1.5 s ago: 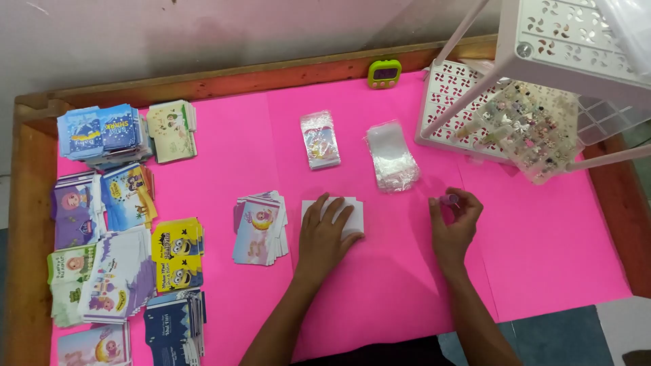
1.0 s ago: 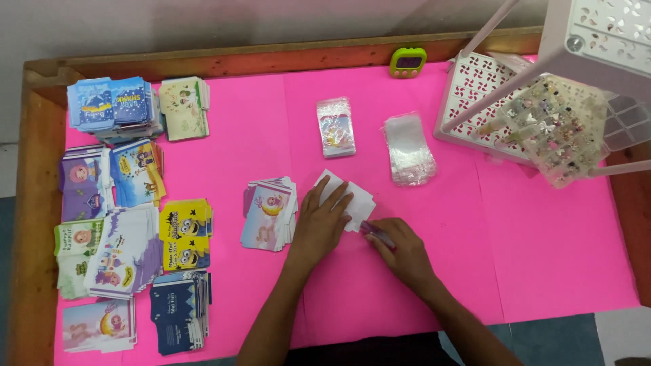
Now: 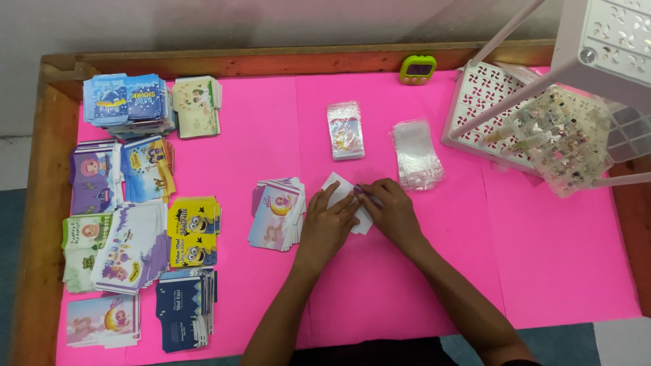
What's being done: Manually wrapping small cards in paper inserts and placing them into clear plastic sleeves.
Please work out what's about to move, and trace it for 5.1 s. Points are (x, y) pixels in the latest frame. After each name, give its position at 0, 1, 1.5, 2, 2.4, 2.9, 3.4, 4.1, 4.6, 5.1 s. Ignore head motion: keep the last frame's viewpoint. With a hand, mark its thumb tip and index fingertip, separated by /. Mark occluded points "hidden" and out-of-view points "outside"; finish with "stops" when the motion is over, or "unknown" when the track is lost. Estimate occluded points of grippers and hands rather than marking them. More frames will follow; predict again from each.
small purple tube: (370, 198) (376, 238) (376, 237) (370, 197) (369, 195) (375, 239) (375, 238) (376, 201) (383, 207) (389, 215)
right hand: (360, 196)/(362, 188) (368, 240)/(369, 231) (366, 239)/(368, 230) (360, 201)/(363, 190) (359, 197)/(361, 187) (365, 240)/(364, 231) (366, 241)/(365, 231) (367, 205)/(368, 194) (373, 211)/(376, 201) (379, 217)/(382, 208)

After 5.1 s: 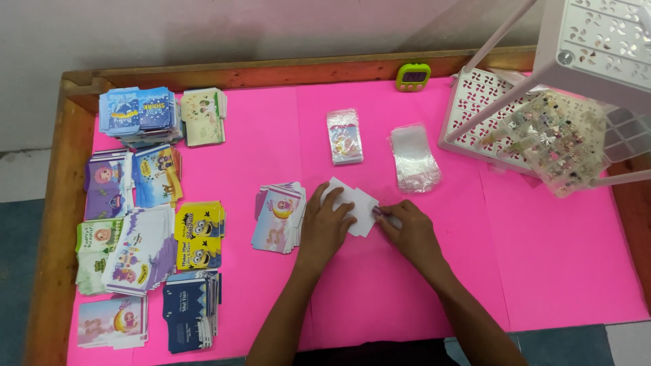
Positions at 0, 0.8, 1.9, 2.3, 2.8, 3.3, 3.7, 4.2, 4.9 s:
small purple tube: (388, 218) (369, 199) (387, 219) (384, 225) (378, 211) (376, 204) (388, 223) (386, 214) (368, 199)
right hand: (378, 219)/(381, 211) (359, 201)/(361, 193) (377, 220)/(384, 213) (374, 227)/(379, 219) (369, 214)/(375, 206) (368, 206)/(370, 197) (379, 227)/(380, 218) (375, 219)/(379, 209) (358, 200)/(361, 191)

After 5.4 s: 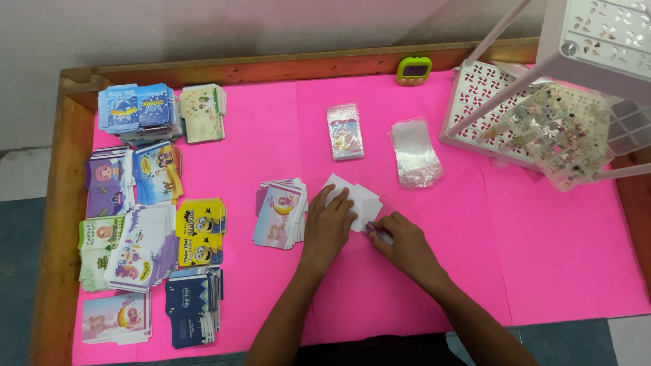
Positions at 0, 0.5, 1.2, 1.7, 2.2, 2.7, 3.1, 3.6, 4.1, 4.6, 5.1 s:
white paper envelope blank: (349, 202) (350, 202) (363, 209) (362, 203) stops
small purple tube: (379, 234) (377, 239) (464, 191) (458, 194) stops
left hand: (355, 213)/(352, 203) (355, 213)/(355, 198) (369, 253)/(368, 211) (364, 235)/(364, 211) (360, 222)/(362, 213) (359, 220)/(356, 219) (359, 222)/(356, 217) (358, 225)/(362, 221) (357, 226)/(363, 223) (356, 228)/(362, 223) (349, 230)/(363, 222)
right hand: (372, 237)/(373, 228) (369, 245)/(369, 233) (449, 190)/(468, 185) (434, 194)/(475, 179) (377, 223)/(381, 218) (374, 217)/(381, 216) (374, 217)/(381, 215) (374, 217)/(382, 215) (374, 217)/(383, 215) (375, 219)/(384, 215) (385, 220)/(392, 209)

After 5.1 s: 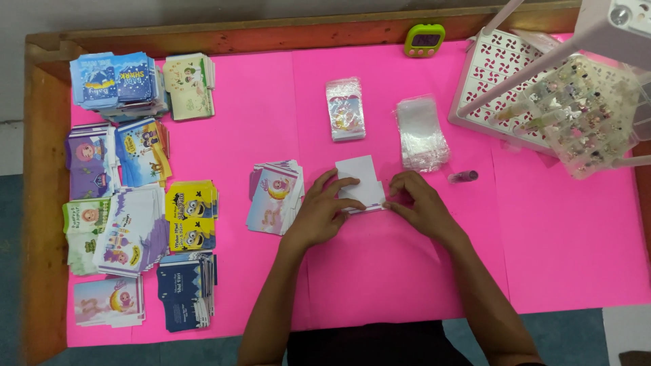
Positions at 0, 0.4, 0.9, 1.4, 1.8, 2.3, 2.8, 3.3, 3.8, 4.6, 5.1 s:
white paper envelope blank: (359, 185) (358, 184) (358, 183) (358, 184) (359, 185) (359, 185) (359, 185) (356, 187) (352, 196) stops
left hand: (348, 215)/(362, 208) (343, 216)/(360, 208) (340, 217)/(359, 206) (340, 217)/(359, 209) (339, 217)/(358, 208) (336, 218)/(358, 208) (341, 217)/(358, 208) (345, 202)/(357, 192) (359, 206)/(356, 203) (360, 190)/(363, 174) (358, 187)/(364, 181)
right hand: (385, 206)/(393, 195) (361, 212)/(371, 228) (353, 218)/(365, 229) (381, 211)/(392, 223) (393, 207)/(399, 217) (364, 215)/(374, 227) (392, 208)/(400, 220) (376, 200)/(388, 192) (375, 192)/(380, 173) (374, 192)/(377, 178) (376, 191)/(375, 180)

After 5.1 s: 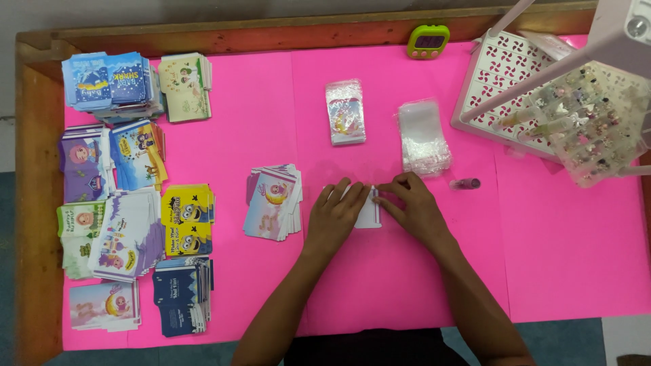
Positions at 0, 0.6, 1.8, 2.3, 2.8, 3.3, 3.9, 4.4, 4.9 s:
white paper envelope blank: (355, 206) (353, 207) (353, 208) (353, 206) (353, 213) (363, 218) (366, 231) (383, 219) (376, 209)
left hand: (360, 194)/(367, 189) (352, 202)/(365, 191) (355, 204)/(361, 198) (356, 205)/(362, 193) (366, 203)/(361, 192) (363, 201)/(359, 199) (368, 204)/(366, 206) (373, 219)/(369, 204) (370, 199)/(366, 189)
right hand: (379, 198)/(379, 187) (383, 190)/(384, 192) (366, 187)/(376, 193) (385, 188)/(395, 195) (373, 203)/(377, 190) (373, 204)/(371, 187) (368, 194)/(366, 196) (389, 184)/(388, 190) (377, 192)/(381, 187)

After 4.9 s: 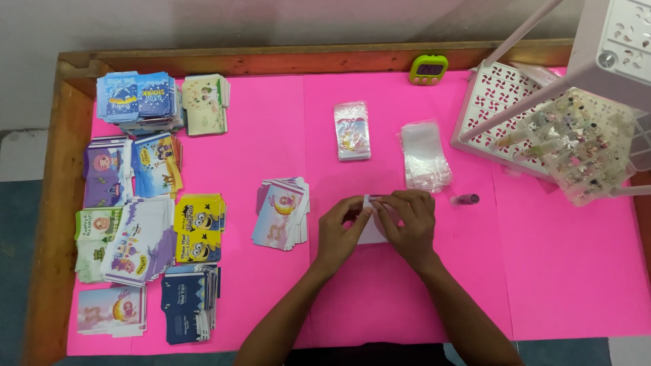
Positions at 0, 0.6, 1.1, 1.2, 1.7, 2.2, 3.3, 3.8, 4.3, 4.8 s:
white paper envelope blank: (376, 219) (389, 207) (389, 206) (389, 206) (387, 207) (386, 212) (362, 240) (366, 235) (359, 213) (364, 194)
left hand: (370, 209)/(367, 200) (370, 214)/(372, 192) (369, 214)/(372, 192) (368, 214)/(372, 192) (367, 212)/(372, 195) (369, 209)/(374, 197) (359, 208)/(361, 211) (365, 206)/(367, 210) (340, 193)/(340, 186) (349, 195)/(347, 180)
right hand: (377, 202)/(381, 198) (375, 202)/(376, 194) (374, 203)/(373, 199) (375, 203)/(374, 198) (372, 206)/(375, 203) (373, 207)/(377, 206) (369, 214)/(370, 212) (374, 211)/(375, 211) (395, 203)/(374, 200) (376, 211)/(376, 204)

